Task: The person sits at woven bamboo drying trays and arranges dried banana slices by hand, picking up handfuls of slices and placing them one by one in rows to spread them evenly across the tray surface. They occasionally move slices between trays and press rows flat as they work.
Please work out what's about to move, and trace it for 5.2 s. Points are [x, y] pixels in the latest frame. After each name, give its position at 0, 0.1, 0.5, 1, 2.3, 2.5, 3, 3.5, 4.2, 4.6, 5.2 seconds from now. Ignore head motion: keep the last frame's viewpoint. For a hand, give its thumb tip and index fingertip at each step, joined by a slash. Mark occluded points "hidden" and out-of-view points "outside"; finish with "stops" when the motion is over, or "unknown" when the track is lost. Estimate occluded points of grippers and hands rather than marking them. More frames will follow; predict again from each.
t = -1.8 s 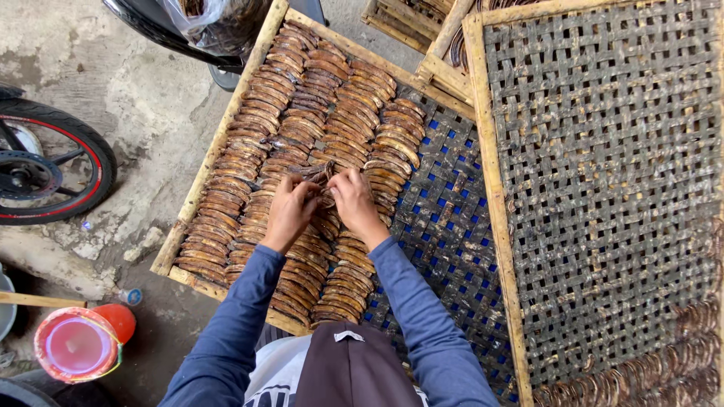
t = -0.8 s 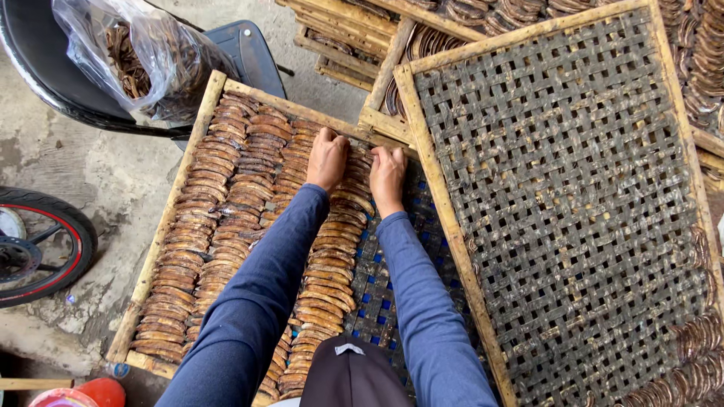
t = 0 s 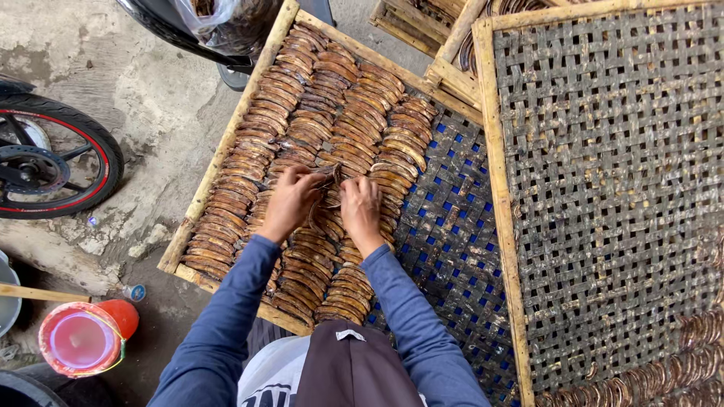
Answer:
bunch of dried banana slices: [324, 197] [325, 198] [314, 187] hidden [324, 190] [315, 172] [255, 229] [347, 283] [362, 309] stops
dried banana slice: hidden [340, 174] [381, 165] [417, 100] hidden hidden hidden hidden hidden hidden hidden
left hand: [318, 187]/[318, 174] [328, 180]/[324, 173] [371, 171]/[369, 172] [402, 94]/[403, 90] [325, 191]/[323, 170] [317, 179]/[309, 166] [272, 232]/[269, 224] [352, 292]/[354, 281] [356, 325]/[351, 309] [350, 320]/[352, 303] [366, 316]/[371, 310]
right hand: [340, 191]/[345, 185] [347, 186]/[350, 183] [387, 170]/[393, 159] [430, 113]/[434, 111] [335, 190]/[333, 173] [358, 186]/[364, 171] [350, 181]/[355, 183] [373, 303]/[367, 298] [374, 336]/[373, 331] [385, 340]/[379, 332] [380, 320]/[385, 301]

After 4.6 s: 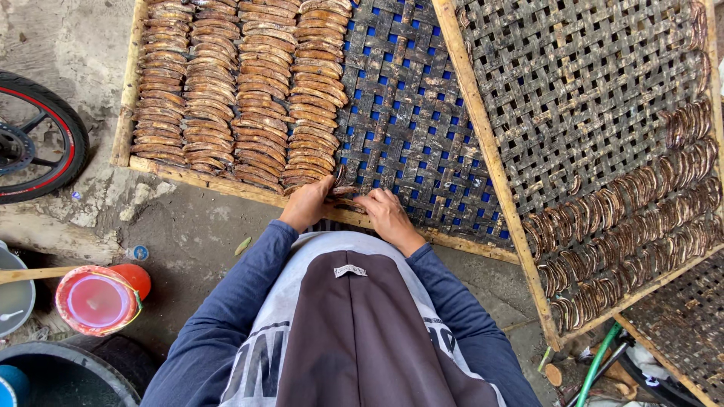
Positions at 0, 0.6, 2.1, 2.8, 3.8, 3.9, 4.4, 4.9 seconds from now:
bunch of dried banana slices: [339, 187] [338, 182] [313, 146] [328, 164] [341, 173] [340, 170] [332, 157] [344, 166]
dried banana slice: hidden hidden [339, 184] [351, 202] stops
dried banana slice: hidden hidden hidden hidden hidden hidden [344, 166] [357, 182]
left hand: [331, 204]/[329, 186] [341, 186]/[347, 183] [328, 156]/[324, 150] [340, 173]/[340, 168] [344, 188]/[333, 174] [343, 187]/[332, 173] [338, 170]/[342, 166] [345, 181]/[337, 172]
right hand: [367, 209]/[359, 202] [354, 185]/[356, 167] [357, 185]/[357, 180] [361, 191]/[364, 182] [371, 191]/[370, 188] [378, 187]/[375, 185] [350, 168]/[350, 162] [371, 183]/[370, 179]

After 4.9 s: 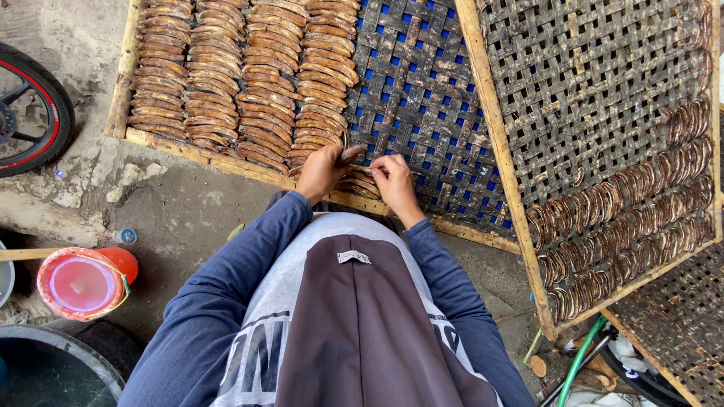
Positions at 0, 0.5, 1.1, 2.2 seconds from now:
bunch of dried banana slices: [348, 151] [342, 150] [337, 141] [341, 166]
left hand: [348, 167]/[341, 157] [345, 168]/[334, 156] [344, 153]/[349, 152] [349, 155]/[359, 164]
right hand: [374, 170]/[373, 166] [386, 174]/[385, 170] [363, 152]/[360, 147] [360, 158]/[353, 138]

